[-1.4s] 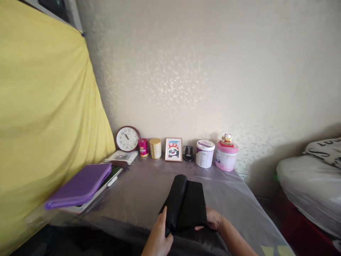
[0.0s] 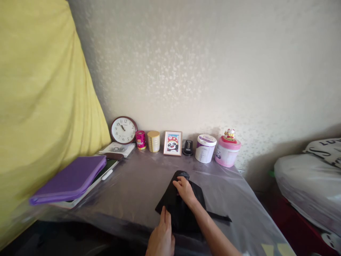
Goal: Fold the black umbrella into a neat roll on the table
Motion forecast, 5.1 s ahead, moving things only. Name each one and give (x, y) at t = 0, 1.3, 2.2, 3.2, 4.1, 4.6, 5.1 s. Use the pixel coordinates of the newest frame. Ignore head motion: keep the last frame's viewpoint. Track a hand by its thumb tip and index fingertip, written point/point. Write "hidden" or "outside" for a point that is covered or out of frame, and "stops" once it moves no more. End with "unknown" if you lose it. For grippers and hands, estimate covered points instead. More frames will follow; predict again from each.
left hand: (165, 237)/(169, 208) (162, 233)/(174, 206) (165, 236)/(172, 204) (165, 238)/(170, 206) (164, 235)/(177, 204) (163, 234)/(172, 205) (162, 234)/(169, 203)
right hand: (174, 181)/(175, 178) (180, 190)/(174, 184) (204, 194)/(202, 194) (175, 183)/(176, 177) (170, 189)/(166, 190) (175, 201)/(167, 199) (179, 173)/(176, 172)

